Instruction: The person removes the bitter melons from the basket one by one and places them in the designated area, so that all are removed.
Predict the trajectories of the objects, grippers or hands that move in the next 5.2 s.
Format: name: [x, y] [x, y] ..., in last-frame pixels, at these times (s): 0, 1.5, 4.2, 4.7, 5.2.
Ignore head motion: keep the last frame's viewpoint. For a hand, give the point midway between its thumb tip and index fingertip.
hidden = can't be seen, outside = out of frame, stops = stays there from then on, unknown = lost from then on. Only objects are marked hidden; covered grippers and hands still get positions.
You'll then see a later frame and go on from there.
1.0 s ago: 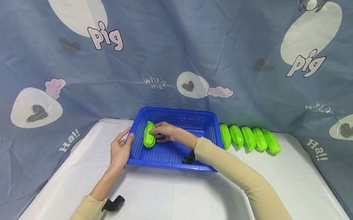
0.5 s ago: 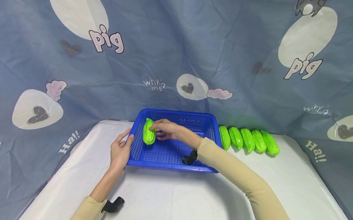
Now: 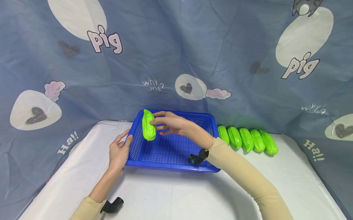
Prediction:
green bitter melon: [148, 125] [208, 127] hidden [279, 144] [279, 144]
right hand: [148, 119] [205, 119] unknown

